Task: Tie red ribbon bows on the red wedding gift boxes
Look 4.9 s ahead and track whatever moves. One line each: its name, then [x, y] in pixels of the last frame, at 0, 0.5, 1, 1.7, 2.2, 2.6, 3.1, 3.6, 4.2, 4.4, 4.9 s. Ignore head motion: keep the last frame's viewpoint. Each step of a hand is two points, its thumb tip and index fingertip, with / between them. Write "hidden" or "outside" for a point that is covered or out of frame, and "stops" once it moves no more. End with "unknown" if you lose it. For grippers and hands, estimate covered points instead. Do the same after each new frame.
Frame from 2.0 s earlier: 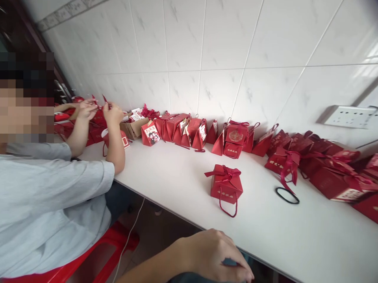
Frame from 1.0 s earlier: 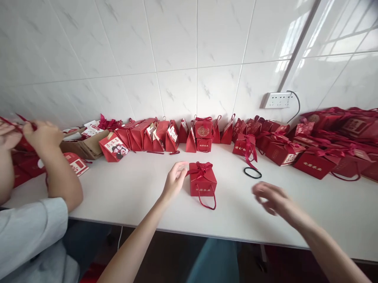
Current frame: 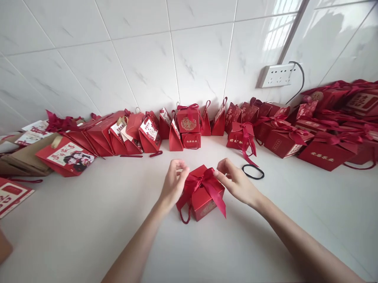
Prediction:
red gift box with gold emblem: [204, 194] [204, 194] [204, 190] [204, 188] [206, 189] [207, 189] [207, 189] [206, 189] [206, 195] [207, 196] [214, 201]
red satin ribbon: [201, 181] [202, 181] [200, 176] [202, 179] [204, 179] [203, 179] [204, 179] [204, 180] [205, 187] stops
left hand: [187, 165]/[185, 166] [186, 196]/[182, 211] [129, 166]/[126, 179] [189, 178]/[182, 191] [190, 183]/[183, 187] [192, 187]/[187, 189] [192, 183]/[182, 189] [191, 181]/[184, 193] [187, 189]/[177, 194] [189, 192]/[178, 198] [197, 183]/[191, 188]
right hand: [212, 168]/[218, 174] [223, 201]/[239, 214] [295, 151]/[305, 166] [215, 179]/[225, 188] [220, 182]/[231, 188] [221, 182]/[233, 190] [221, 180]/[232, 188] [222, 179]/[233, 188] [227, 189]/[239, 192] [231, 190]/[241, 195] [206, 177]/[205, 184]

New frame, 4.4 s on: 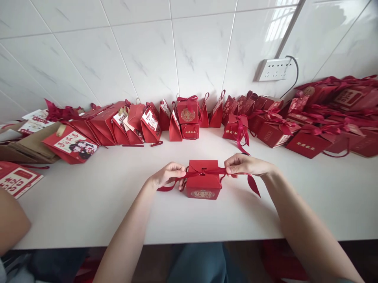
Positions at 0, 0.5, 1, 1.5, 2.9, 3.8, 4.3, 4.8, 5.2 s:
red gift box with gold emblem: [203, 180] [210, 184] [211, 185] [210, 185] [210, 184] [211, 186] [211, 185] [212, 184] [217, 187]
red satin ribbon: [203, 171] [202, 170] [204, 169] [203, 168] [208, 168] [207, 168] [207, 168] [210, 175] [215, 177]
left hand: [188, 175]/[179, 181] [196, 167]/[190, 172] [197, 170]/[196, 176] [205, 155]/[204, 157] [207, 167]/[210, 174] [206, 165]/[212, 174] [201, 166]/[205, 174] [196, 179]/[195, 185] [202, 185]/[200, 192]
right hand: [224, 173]/[233, 177] [203, 162]/[202, 169] [207, 167]/[207, 160] [207, 169]/[202, 171] [213, 165]/[210, 167] [211, 168]/[213, 172] [216, 166]/[216, 171] [225, 175]/[226, 179] [218, 166]/[219, 169]

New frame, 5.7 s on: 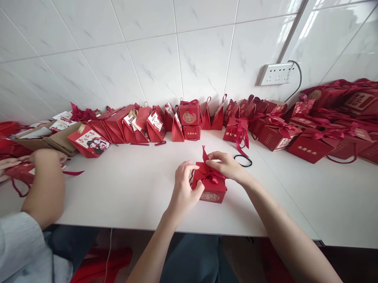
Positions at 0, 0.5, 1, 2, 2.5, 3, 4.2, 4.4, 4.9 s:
red gift box with gold emblem: [210, 184] [211, 183] [210, 183] [212, 190] [211, 189] [211, 189] [215, 192] [215, 193] [202, 193]
red satin ribbon: [209, 174] [212, 174] [211, 175] [208, 179] [209, 180] [210, 180] [214, 185] [213, 184] [205, 181]
left hand: [198, 181]/[199, 172] [198, 179]/[209, 169] [199, 182]/[207, 168] [204, 186]/[205, 169] [201, 179]/[194, 190] [199, 178]/[190, 189] [198, 182]/[191, 191] [202, 192]/[192, 184] [171, 176]/[169, 169]
right hand: [205, 161]/[207, 164] [225, 178]/[231, 179] [223, 177]/[233, 178] [215, 186]/[214, 182] [220, 180]/[216, 180] [225, 184]/[228, 180] [233, 187]/[236, 182] [231, 161]/[231, 166] [237, 196]/[240, 205]

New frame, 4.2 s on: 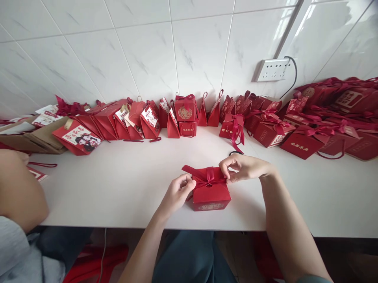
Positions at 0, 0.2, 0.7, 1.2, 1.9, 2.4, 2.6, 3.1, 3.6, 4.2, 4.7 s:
red gift box with gold emblem: [210, 189] [210, 190] [197, 190] [202, 193] [196, 191] [191, 195] [192, 194] [196, 187] [190, 194] [193, 195] [195, 201]
red satin ribbon: [209, 182] [208, 181] [200, 178] [199, 180] [194, 183] [188, 186] [185, 189] [194, 181] [187, 191] [190, 194] [197, 205]
left hand: [193, 179]/[186, 188] [197, 190]/[187, 181] [165, 173]/[163, 166] [197, 184]/[192, 173] [188, 187]/[190, 200] [178, 185]/[171, 200] [179, 199]/[176, 218] [185, 225]/[184, 238] [172, 184]/[174, 177] [170, 193]/[172, 188] [193, 249]/[201, 257]
right hand: [228, 184]/[231, 178] [227, 158]/[226, 162] [232, 192]/[235, 201] [217, 200]/[222, 179] [203, 207]/[210, 162] [204, 216]/[207, 164] [198, 212]/[202, 165] [197, 205]/[210, 167] [198, 209]/[203, 174] [200, 212]/[206, 177] [200, 223]/[218, 192]

